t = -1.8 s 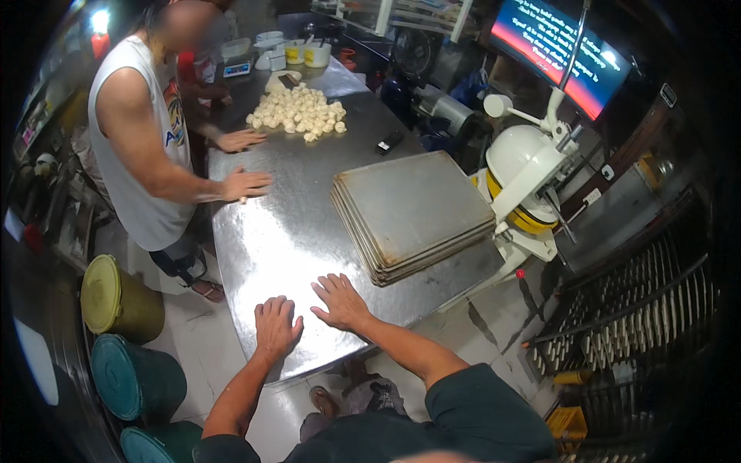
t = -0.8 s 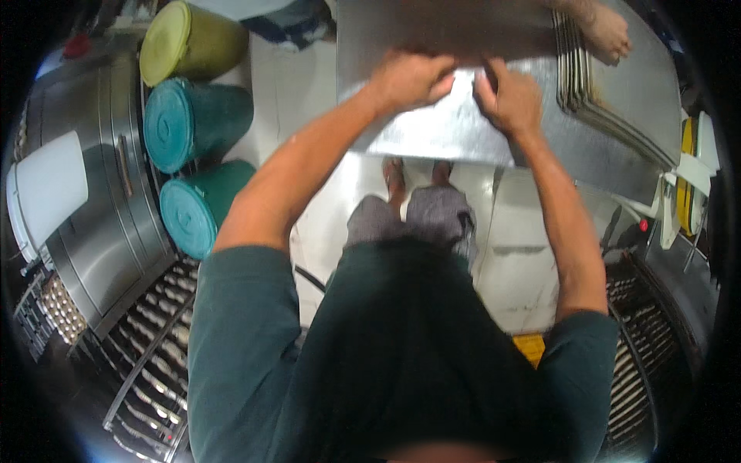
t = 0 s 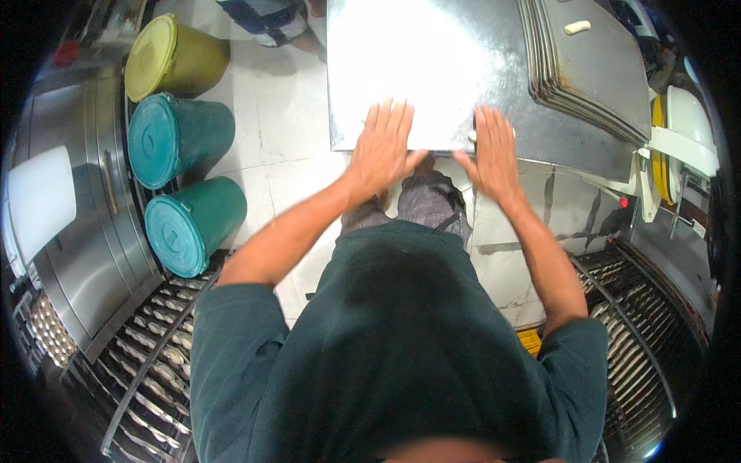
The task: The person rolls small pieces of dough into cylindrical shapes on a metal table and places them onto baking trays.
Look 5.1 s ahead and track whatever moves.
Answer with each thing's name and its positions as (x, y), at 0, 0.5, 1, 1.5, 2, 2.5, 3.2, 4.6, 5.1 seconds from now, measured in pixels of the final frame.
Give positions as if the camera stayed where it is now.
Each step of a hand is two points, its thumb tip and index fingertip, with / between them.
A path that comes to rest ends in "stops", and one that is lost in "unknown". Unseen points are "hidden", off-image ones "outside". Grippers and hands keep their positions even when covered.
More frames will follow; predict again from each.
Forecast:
dough piece: (491, 134) (501, 112) (533, 88) (563, 67) (580, 65) stops
dough piece: hidden hidden hidden (396, 114) (548, 54) (601, 24) stops
dough piece: hidden hidden hidden hidden hidden hidden hidden (450, 41) (438, 72)
dough piece: hidden hidden hidden hidden hidden hidden hidden (431, 22) (413, 54)
clump of dough pieces: hidden hidden hidden hidden hidden hidden outside (466, 4) (466, 4)
left hand: (423, 141)/(409, 103) (437, 102)/(418, 63) (432, 59)/(411, 15) (379, 117)/(391, 103) (547, 59)/(536, 51) outside outside (446, 23)/(445, 22) (423, 51)/(424, 68)
right hand: (452, 147)/(478, 108) (453, 93)/(476, 63) (460, 67)/(481, 37) (554, 66)/(569, 65) (576, 110)/(586, 112) (559, 141)/(575, 138) (551, 146)/(559, 148) (481, 99)/(495, 74) (426, 84)/(435, 62)

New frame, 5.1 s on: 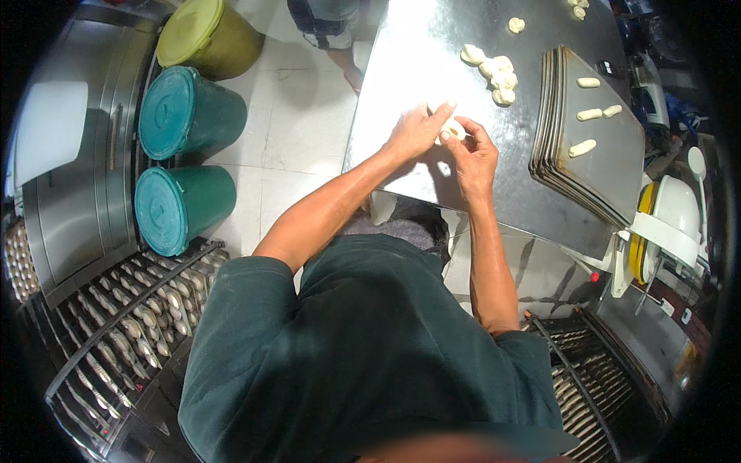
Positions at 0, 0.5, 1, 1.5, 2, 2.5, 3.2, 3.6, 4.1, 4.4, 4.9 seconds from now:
dough piece: (453, 132) (514, 144) (489, 162) (466, 178) hidden hidden hidden hidden (483, 205) (503, 189) (503, 175)
dough piece: (435, 110) (470, 116) (426, 128) (383, 142) hidden hidden hidden hidden hidden hidden hidden
left hand: (445, 109)/(441, 125) (465, 138)/(457, 109) (394, 130)/(395, 112) (428, 131)/(422, 113) (433, 135)/(426, 116) (413, 152)/(413, 130) (428, 137)/(422, 124) (423, 144)/(412, 131) (410, 184)/(406, 144) (436, 133)/(422, 103) (440, 103)/(429, 61)
right hand: (440, 140)/(453, 122) (505, 149)/(514, 142) (473, 175)/(480, 169) (462, 136)/(462, 141) (463, 147)/(475, 148) (469, 171)/(474, 166) (468, 154)/(478, 157) (463, 163)/(476, 158) (453, 196)/(480, 169) (461, 152)/(489, 131) (468, 130)/(500, 112)

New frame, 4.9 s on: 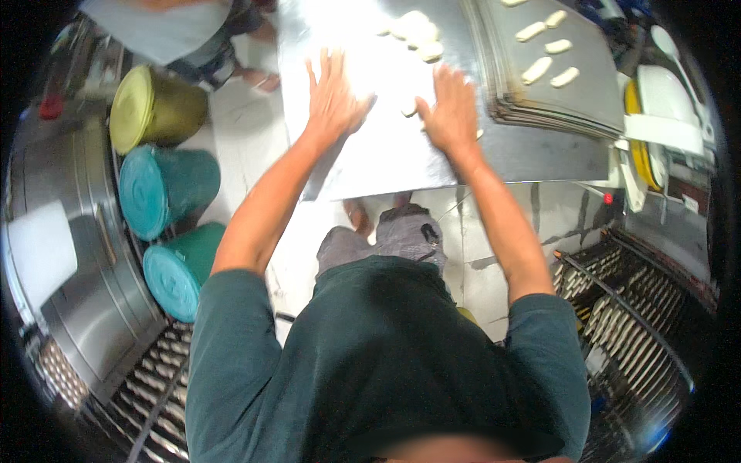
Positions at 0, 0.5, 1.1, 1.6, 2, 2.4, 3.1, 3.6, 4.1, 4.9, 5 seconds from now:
dough piece: (469, 134) (442, 169) (585, 91) stops
dough piece: hidden (355, 141) (433, 125) (601, 106) (611, 100) stops
dough piece: (408, 106) (408, 106) (408, 106) (408, 106) (396, 109) (344, 114) (342, 144) hidden hidden hidden hidden
dough piece: hidden hidden hidden hidden hidden (437, 91) (445, 145) hidden hidden hidden hidden
left hand: (373, 89)/(345, 52) (364, 158)/(367, 115) (429, 136)/(431, 117) (583, 132)/(578, 96) (405, 127)/(404, 107) (341, 123)/(342, 101) (388, 100)/(377, 81) (382, 128)/(365, 103) (367, 116)/(360, 106) (368, 129)/(348, 116) (369, 118)/(355, 110)
right hand: (414, 103)/(440, 71) (447, 177)/(444, 164) (578, 87)/(588, 93) (606, 107)/(604, 107) (518, 81)/(520, 72) (441, 92)/(445, 85) (417, 93)/(428, 80) (411, 122)/(419, 97) (416, 109)/(417, 94) (417, 143)/(423, 118) (414, 141)/(420, 116)

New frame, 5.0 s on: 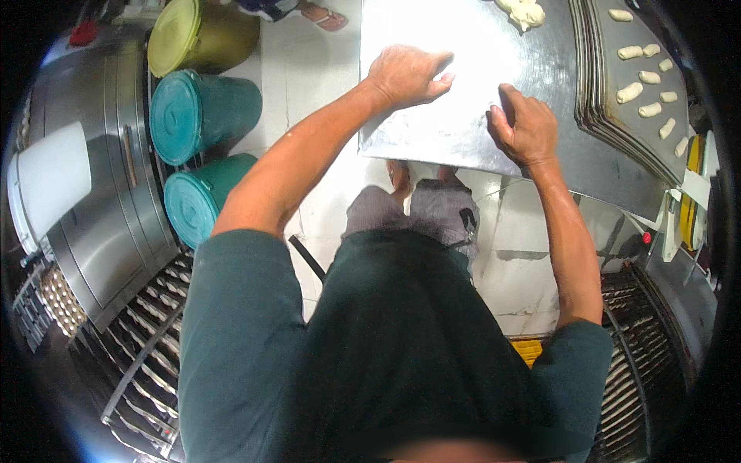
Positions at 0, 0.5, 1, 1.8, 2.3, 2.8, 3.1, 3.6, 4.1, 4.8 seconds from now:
metal baking tray: (646, 83) (646, 83) (646, 83) (646, 83) (646, 83) (646, 83) (635, 78) (641, 79) (644, 92) (591, 205)
dough piece: hidden hidden (410, 101) (436, 93) (610, 88) (668, 77) stops
dough piece: hidden hidden (516, 147) (674, 95) (663, 100) stops
left hand: (449, 72)/(433, 60) (444, 110)/(433, 66) (447, 133)/(437, 81) (443, 99)/(451, 83) (647, 87)/(633, 72) (609, 103)/(604, 67) (607, 107)/(595, 63) (607, 98)/(582, 56) (584, 56)/(564, 44) (567, 110)/(547, 113)
right hand: (493, 109)/(504, 86) (488, 120)/(520, 86) (478, 150)/(504, 113) (676, 94)/(681, 102) (647, 101)/(645, 82) (670, 72)/(679, 88) (676, 147)/(674, 153) (678, 146)/(674, 149) (684, 161)/(676, 165) (562, 297)/(550, 283)

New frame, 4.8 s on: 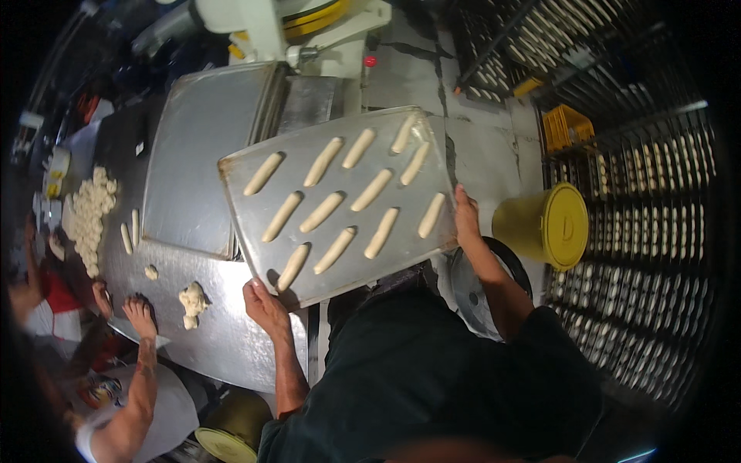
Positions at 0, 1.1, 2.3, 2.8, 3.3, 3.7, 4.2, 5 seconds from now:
metal baking tray: (338, 203) (504, 137) (488, 110) (487, 90) (487, 90) (487, 90) hidden hidden
left hand: (253, 280)/(264, 287) (452, 94)/(456, 101) (463, 109)/(466, 107) (456, 116)/(458, 112) (449, 153)/(447, 140) (435, 192)/(423, 183) (422, 225)/(403, 211) (218, 292)/(208, 295)
right hand: (458, 184)/(449, 192) (529, 196)/(522, 195) (486, 126)/(485, 130) (488, 106)/(493, 104) (469, 208)/(472, 204) (481, 210)/(481, 209) (431, 172)/(426, 167) (243, 294)/(222, 283)

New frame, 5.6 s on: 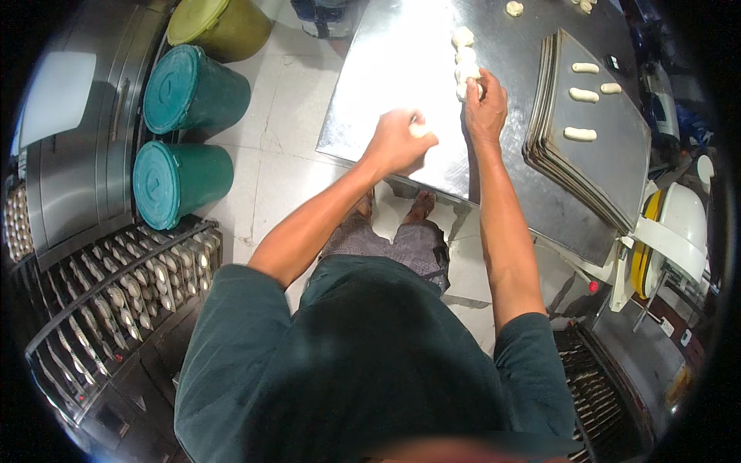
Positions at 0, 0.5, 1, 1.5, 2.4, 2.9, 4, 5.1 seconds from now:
dough piece: (418, 128) (409, 133) (401, 138) (392, 142) hidden hidden hidden (380, 118)
dough piece: (471, 89) (473, 138) hidden hidden hidden hidden hidden hidden
left hand: (430, 137)/(418, 124) (462, 82)/(473, 66) (421, 129)/(419, 113) (431, 125)/(435, 110) (411, 136)/(411, 129) (415, 139)/(421, 116) (419, 144)/(426, 128) (441, 127)/(442, 91)
right hand: (466, 81)/(478, 71) (467, 137)/(482, 133) (456, 119)/(475, 120) (441, 124)/(455, 121) (450, 143)/(457, 126) (438, 154)/(452, 135) (440, 149)/(451, 136) (451, 122)/(483, 106)

